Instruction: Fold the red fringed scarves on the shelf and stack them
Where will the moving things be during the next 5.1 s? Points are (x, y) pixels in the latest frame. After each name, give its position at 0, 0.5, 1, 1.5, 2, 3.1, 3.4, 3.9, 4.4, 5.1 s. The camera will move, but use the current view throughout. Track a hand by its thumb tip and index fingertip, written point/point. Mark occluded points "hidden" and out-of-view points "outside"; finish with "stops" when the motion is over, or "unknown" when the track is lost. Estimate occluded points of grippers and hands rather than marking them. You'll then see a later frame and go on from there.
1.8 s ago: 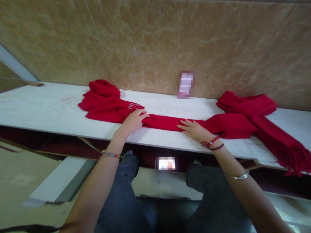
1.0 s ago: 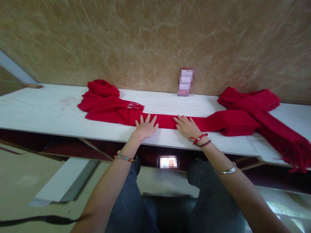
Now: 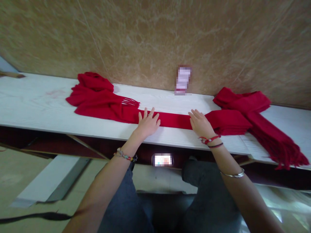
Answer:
red fringed scarf: (175, 120) (179, 121) (180, 121) (176, 120) (175, 121) (173, 118) (182, 106) (213, 120) (226, 118) (228, 122)
left hand: (161, 121)/(160, 114) (161, 121)/(168, 117) (163, 127)/(169, 121) (164, 124)/(167, 117) (177, 114)/(178, 113) (177, 112)/(177, 113) (192, 97)/(191, 95) (244, 108)/(243, 92) (222, 122)/(224, 107) (220, 119)/(227, 106)
right hand: (191, 120)/(188, 115) (206, 127)/(196, 122) (206, 127)/(196, 122) (182, 129)/(181, 119) (185, 128)/(182, 128) (180, 120)/(177, 121) (195, 109)/(187, 100) (256, 110)/(248, 102) unknown

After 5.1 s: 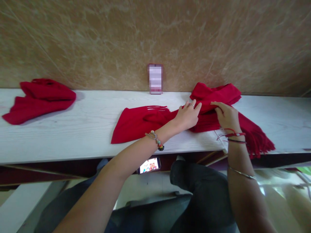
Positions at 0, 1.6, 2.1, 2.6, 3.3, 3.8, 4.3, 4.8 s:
red fringed scarf: (202, 120) (199, 121) (194, 119) (191, 120) (194, 124) (179, 119) (176, 119) (177, 117)
left hand: (194, 118)/(200, 104) (183, 123)/(200, 115) (182, 115)/(190, 112) (176, 119)/(189, 114) (192, 123)/(193, 111) (165, 124)/(166, 110) (129, 123)/(130, 114) (126, 119)/(128, 116)
right hand: (216, 108)/(208, 105) (225, 115)/(217, 107) (219, 118)/(211, 110) (217, 117)/(209, 111) (198, 111)/(194, 106) (208, 109)/(204, 103) (156, 129)/(155, 115) (164, 126)/(158, 114)

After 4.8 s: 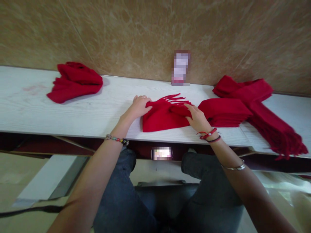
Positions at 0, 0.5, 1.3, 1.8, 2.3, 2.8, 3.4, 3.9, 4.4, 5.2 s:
red fringed scarf: (203, 109) (185, 118) (181, 115) (177, 114) (174, 114) (173, 113) (172, 113) (173, 113) (181, 115) (179, 115)
left hand: (151, 106)/(152, 103) (148, 98)/(148, 98) (138, 86)/(140, 72) (123, 79)/(127, 78) (115, 90)/(118, 80) (105, 98)/(110, 97) (89, 107)/(90, 99) (102, 111)/(108, 105) (99, 93)/(101, 93) (101, 107)/(105, 102)
right hand: (187, 116)/(182, 104) (190, 119)/(181, 113) (182, 119)/(180, 117) (187, 119)/(183, 119) (186, 119)/(182, 119) (186, 119)/(179, 117) (185, 119)/(176, 115) (182, 119)/(174, 114) (142, 116)/(138, 109) (125, 103)/(120, 102)

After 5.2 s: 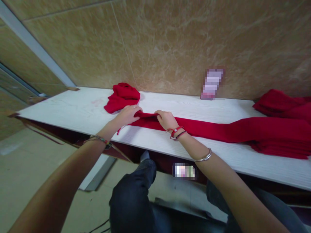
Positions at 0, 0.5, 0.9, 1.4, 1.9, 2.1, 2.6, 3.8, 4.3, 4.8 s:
red fringed scarf: (211, 131) (212, 131) (211, 131) (212, 130) (212, 131) (215, 131) (215, 128) (203, 130) (216, 130) (214, 128)
left hand: (138, 117)/(141, 113) (129, 114)/(135, 113) (117, 113)/(121, 112) (142, 123)/(148, 119) (159, 126)/(164, 120) (156, 127)/(161, 121) (162, 127)/(170, 127) (178, 128)/(174, 120) (181, 130)/(176, 120) (180, 123)/(181, 117)
right hand: (158, 115)/(154, 114) (154, 126)/(148, 126) (155, 128)/(146, 127) (151, 133)/(145, 127) (181, 139)/(175, 131) (192, 138)/(185, 131) (204, 137)/(196, 134) (204, 138)/(206, 127) (193, 134)/(192, 124) (198, 137)/(194, 134)

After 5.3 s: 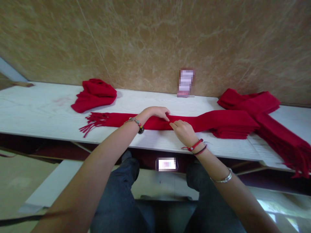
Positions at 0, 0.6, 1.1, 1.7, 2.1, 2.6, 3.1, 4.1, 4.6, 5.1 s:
red fringed scarf: (182, 120) (185, 122) (177, 116) (190, 102) (229, 116) (224, 121) (225, 119) (231, 121) (227, 120) (229, 122)
left hand: (168, 121)/(168, 121) (168, 121)/(169, 119) (170, 111)/(172, 110) (189, 96)/(194, 93) (247, 100)/(245, 86) (212, 117)/(207, 106) (211, 106)/(212, 102) (224, 127)/(224, 113) (212, 113)/(217, 108) (210, 123)/(221, 118)
right hand: (174, 128)/(171, 128) (172, 126)/(168, 126) (174, 122)/(171, 120) (195, 106)/(187, 100) (264, 104)/(250, 99) (256, 119)/(242, 112) (261, 117)/(249, 110) (254, 120)/(244, 114) (248, 112)/(237, 108) (255, 122)/(241, 113)

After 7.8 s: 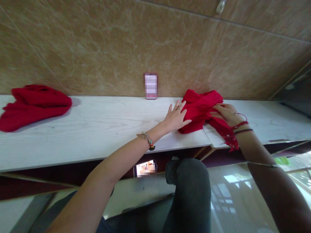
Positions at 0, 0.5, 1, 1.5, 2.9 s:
red fringed scarf: (195, 115) (190, 120) (157, 121) (146, 120) (146, 113)
left hand: (189, 122)/(186, 111) (186, 127)/(186, 112) (152, 128)/(153, 117) (142, 124)/(145, 119) (141, 116)/(139, 110)
right hand: (212, 105)/(213, 108) (190, 112)/(187, 108) (160, 115)/(157, 110) (158, 118)/(156, 108) (154, 124)/(157, 119)

